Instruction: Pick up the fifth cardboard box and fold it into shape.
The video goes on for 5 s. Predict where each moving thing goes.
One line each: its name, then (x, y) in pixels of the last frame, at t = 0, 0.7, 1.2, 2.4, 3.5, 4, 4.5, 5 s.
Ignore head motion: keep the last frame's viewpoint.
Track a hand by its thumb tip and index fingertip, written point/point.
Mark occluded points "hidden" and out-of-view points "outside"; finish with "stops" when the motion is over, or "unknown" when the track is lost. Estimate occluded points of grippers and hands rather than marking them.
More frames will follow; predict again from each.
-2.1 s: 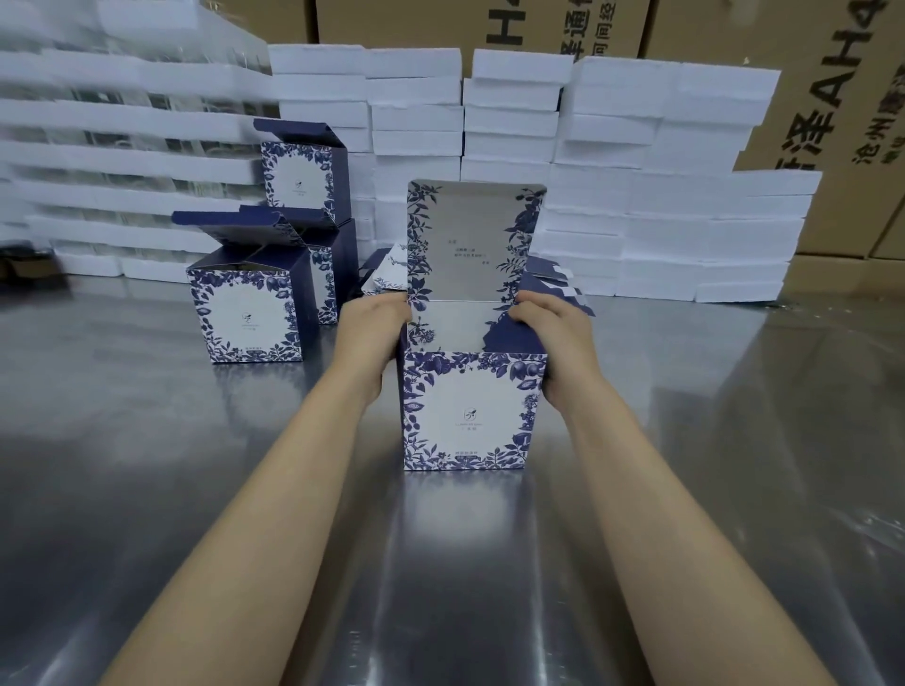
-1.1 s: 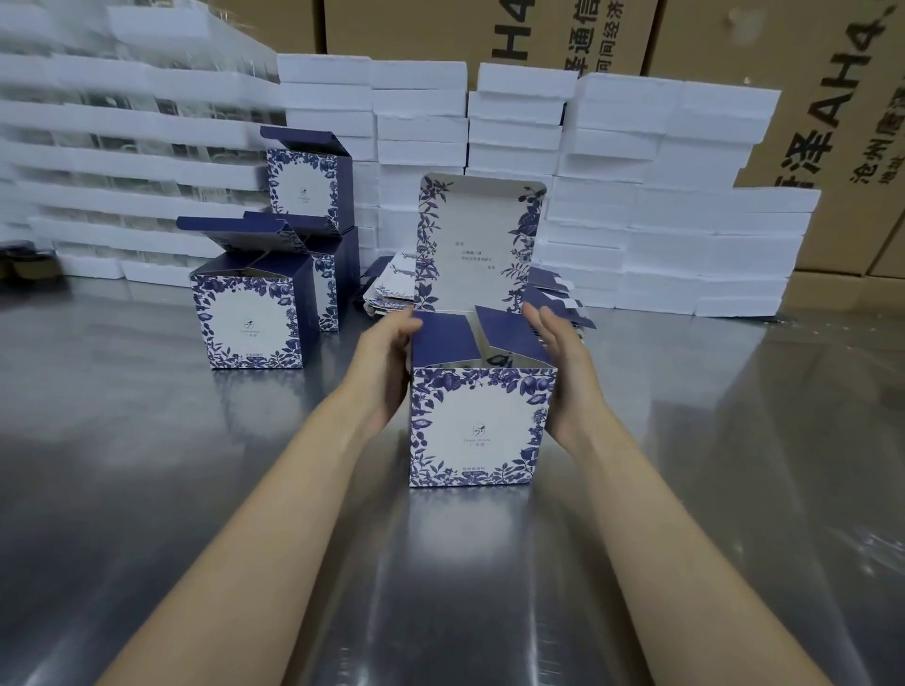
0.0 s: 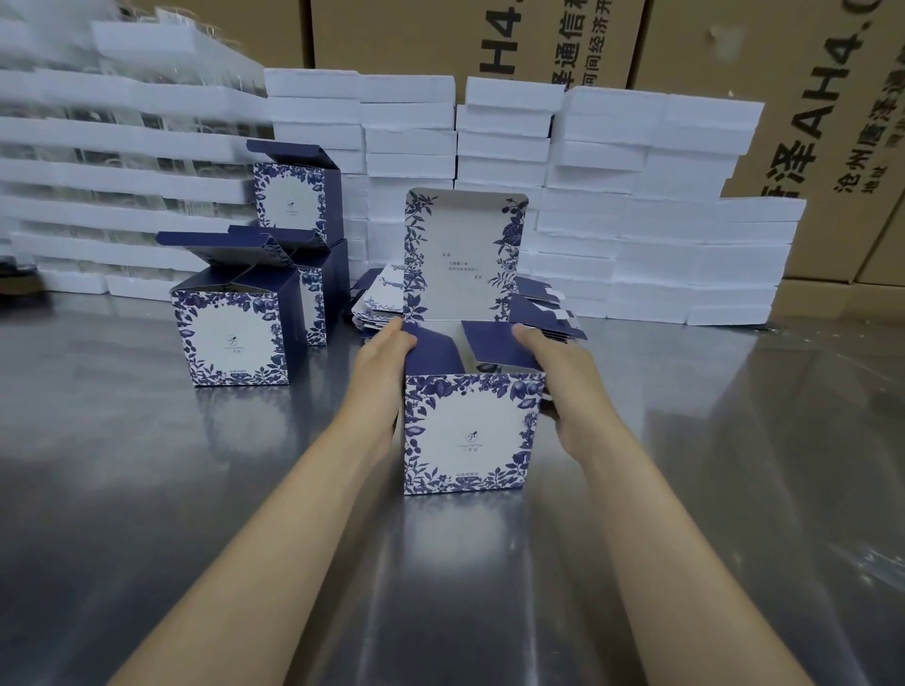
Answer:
left hand: (412, 338)/(416, 316) (425, 351)/(437, 310) (404, 347)/(440, 329) (441, 318)/(444, 325) (405, 301)/(411, 300) (438, 315)/(423, 297) (434, 347)/(431, 339) (427, 344)/(432, 309)
right hand: (511, 331)/(505, 352) (514, 350)/(489, 339) (521, 315)/(520, 300) (490, 328)/(493, 329) (515, 337)/(515, 332) (525, 314)/(542, 307) (516, 344)/(505, 364) (488, 363)/(472, 332)

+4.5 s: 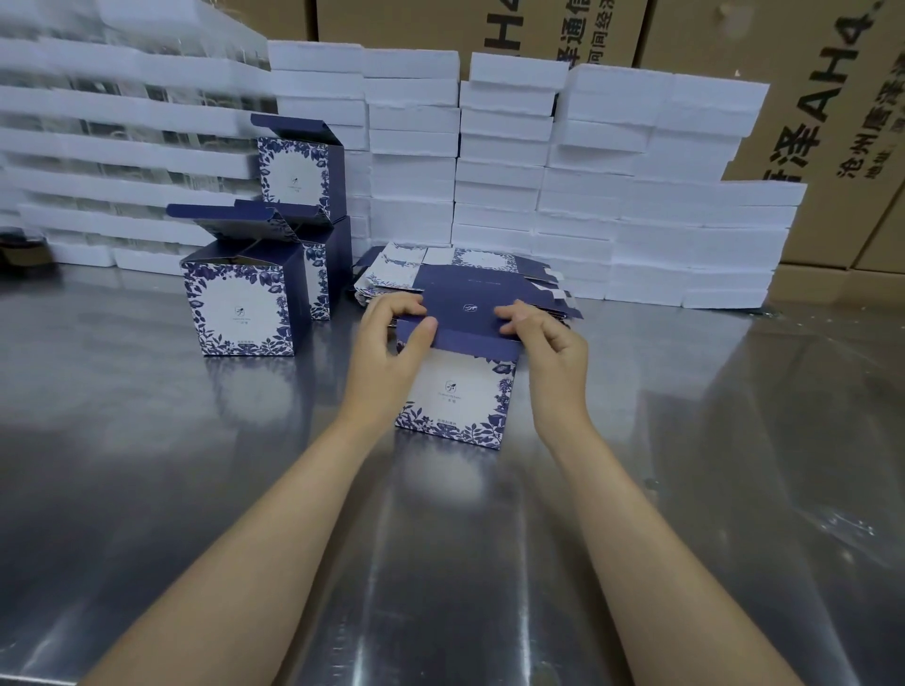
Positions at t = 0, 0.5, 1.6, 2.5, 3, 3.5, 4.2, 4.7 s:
navy floral cardboard box: (458, 368) (456, 370) (469, 379) (483, 380) (486, 387) (487, 390) (472, 357) (465, 356)
left hand: (433, 319)/(430, 311) (427, 317)/(431, 283) (426, 319)/(439, 285) (437, 312)/(441, 313) (442, 316)/(450, 287) (418, 303)/(426, 338) (454, 321)/(456, 316) (460, 318)/(462, 322)
right hand: (511, 317)/(499, 336) (483, 335)/(469, 305) (508, 324)/(510, 307) (510, 305)/(505, 308) unknown

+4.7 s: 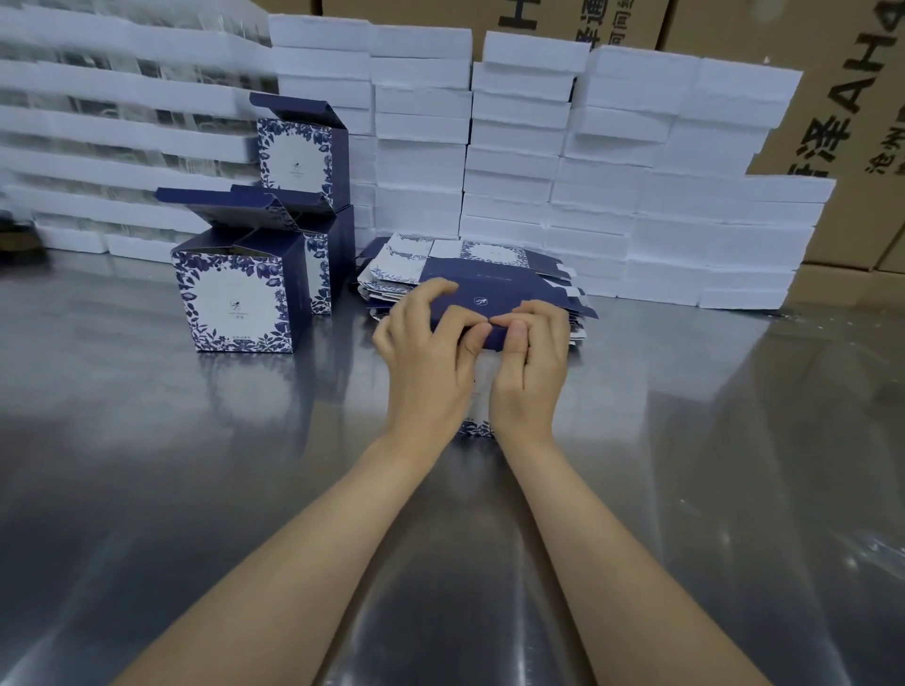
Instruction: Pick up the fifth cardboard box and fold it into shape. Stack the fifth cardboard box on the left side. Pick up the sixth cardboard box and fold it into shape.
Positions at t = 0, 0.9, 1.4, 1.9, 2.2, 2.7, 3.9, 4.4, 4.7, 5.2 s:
navy floral cardboard box: (478, 361) (402, 265) (295, 157) (297, 166) (277, 171) stops
navy floral cardboard box: (478, 266) (478, 266) (478, 266) (478, 266) (478, 266) (478, 266) (555, 241) (700, 246) (556, 277) (558, 288)
flat navy box blank: hidden hidden hidden hidden hidden hidden (524, 240) (774, 253) (452, 260) (452, 331)
left hand: (474, 319)/(476, 323) (465, 302)/(366, 226) (328, 161)/(247, 92) (301, 167)/(242, 85) (424, 230)/(419, 261) (457, 372)/(446, 393) (463, 355)/(470, 374) (464, 346)/(464, 344) (342, 302)/(400, 318) (412, 333)/(424, 327)
right hand: (522, 323)/(492, 322) (497, 349)/(480, 318) (447, 370)/(424, 372) (438, 373)/(418, 382) (454, 379)/(432, 387) (488, 352)/(475, 345) (613, 322)/(606, 302) (664, 363)/(683, 356) (616, 352)/(623, 341) (631, 356)/(627, 335)

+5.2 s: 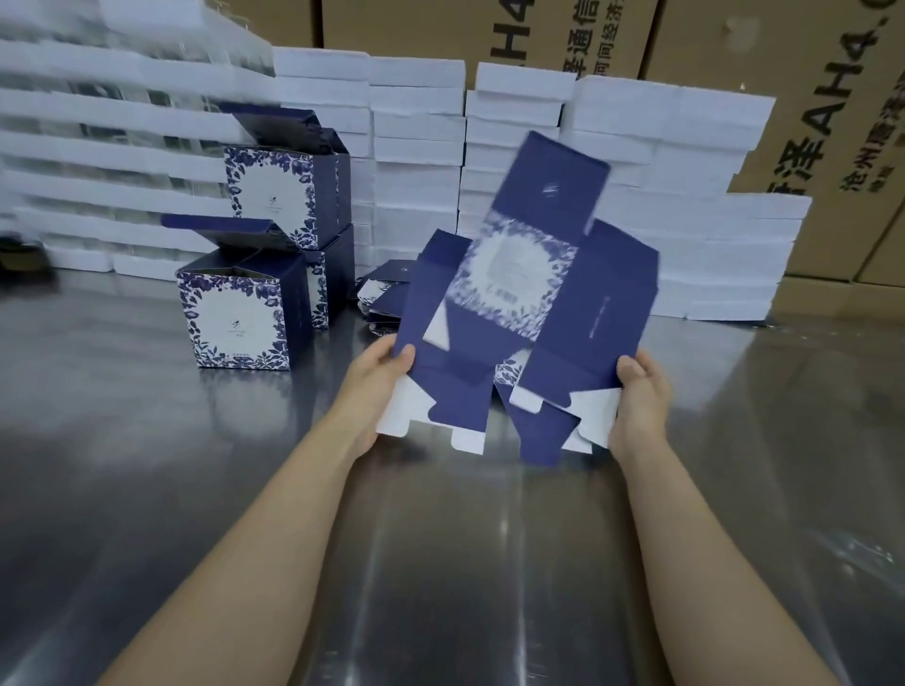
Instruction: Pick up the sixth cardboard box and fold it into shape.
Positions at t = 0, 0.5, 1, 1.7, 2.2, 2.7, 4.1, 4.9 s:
navy floral cardboard box: (549, 304) (611, 300) (537, 315) (479, 332) (449, 355) (442, 428) (473, 427) (464, 424)
flat navy box blank: (450, 347) (465, 302) (461, 254) (474, 270) (492, 291) (492, 291) (464, 286) (483, 285)
left hand: (411, 348)/(423, 342) (446, 331)/(447, 350) (454, 327)/(458, 319) (371, 316)/(400, 336) (438, 372)/(450, 377) (440, 394)/(434, 359) (489, 419)/(468, 386) (384, 374)/(384, 387)
right hand: (619, 367)/(616, 347) (624, 382)/(630, 369) (593, 364)/(591, 350) (567, 353)/(556, 331) (481, 360)/(478, 318) (453, 425)/(444, 413) (514, 327)/(520, 307) (507, 395)/(526, 362)

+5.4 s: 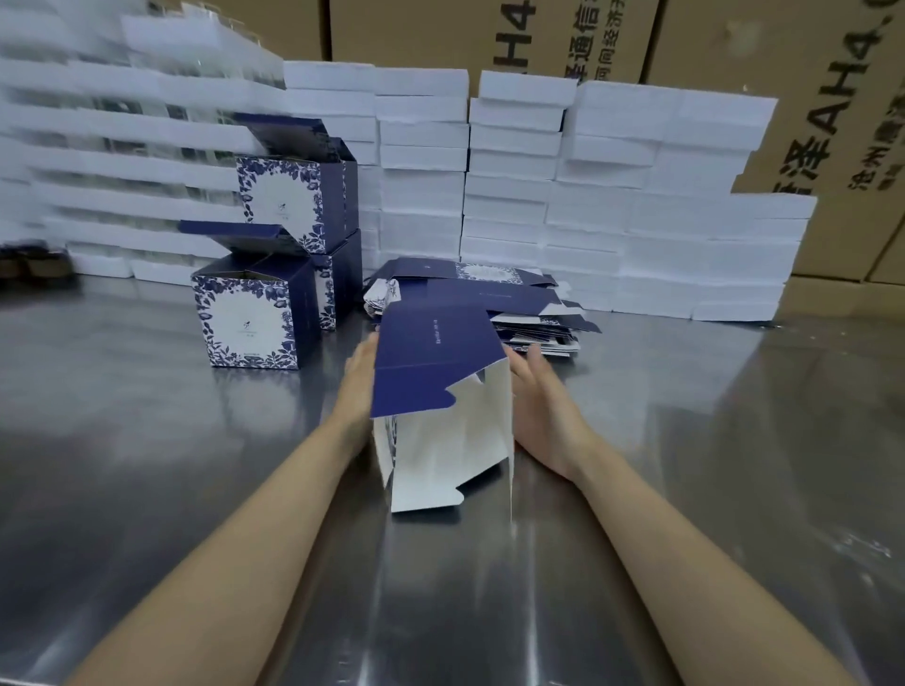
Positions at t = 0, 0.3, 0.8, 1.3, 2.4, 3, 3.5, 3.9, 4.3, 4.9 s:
navy floral cardboard box: (441, 385) (483, 392) (520, 336) (463, 318) (434, 345) (445, 341) (473, 340) (488, 348) (502, 352) (508, 347)
left hand: (393, 343)/(403, 334) (423, 327)/(447, 338) (396, 339)/(410, 337) (427, 350)/(450, 338) (366, 331)/(383, 333) (369, 322)/(390, 328) (426, 348)/(425, 332) (431, 364)/(440, 302) (479, 414)/(488, 329) (479, 408)/(481, 321)
right hand: (521, 341)/(483, 346) (544, 328)/(505, 347) (581, 321)/(563, 319) (529, 353)/(538, 322) (474, 401)/(480, 342) (479, 383)/(493, 336) (522, 363)/(500, 339) (546, 344)/(513, 300) (539, 337)/(562, 302) (513, 354)/(536, 306)

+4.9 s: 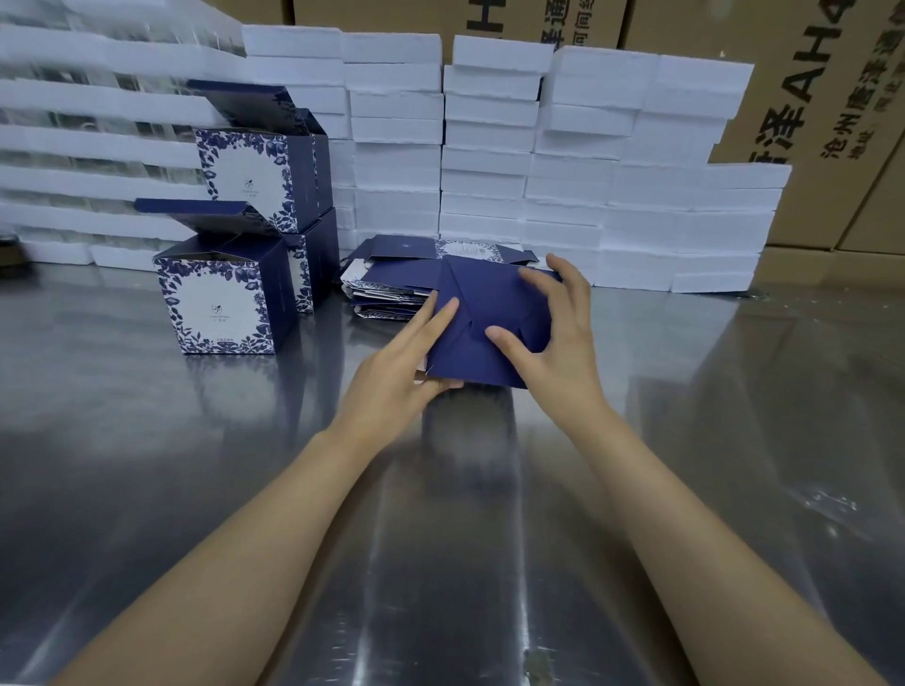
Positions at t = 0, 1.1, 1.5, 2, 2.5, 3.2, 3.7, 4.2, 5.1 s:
navy floral cardboard box: (488, 321) (459, 287) (464, 318) (502, 326) (476, 352) (469, 379) (466, 386) (469, 389) (481, 385)
left hand: (462, 384)/(459, 295) (431, 347)/(426, 303) (394, 354)/(350, 316) (448, 373)/(405, 327) (472, 375)/(407, 272) (414, 297)/(440, 306) (418, 316)/(429, 284) (409, 299)/(418, 264) (430, 312)/(423, 280)
right hand: (494, 329)/(516, 279) (498, 344)/(481, 336) (531, 374)/(505, 364) (576, 334)/(564, 314) (532, 317)/(543, 290) (527, 289)/(524, 286) (506, 315)/(511, 285) (514, 312)/(505, 293) (525, 324)/(523, 321)

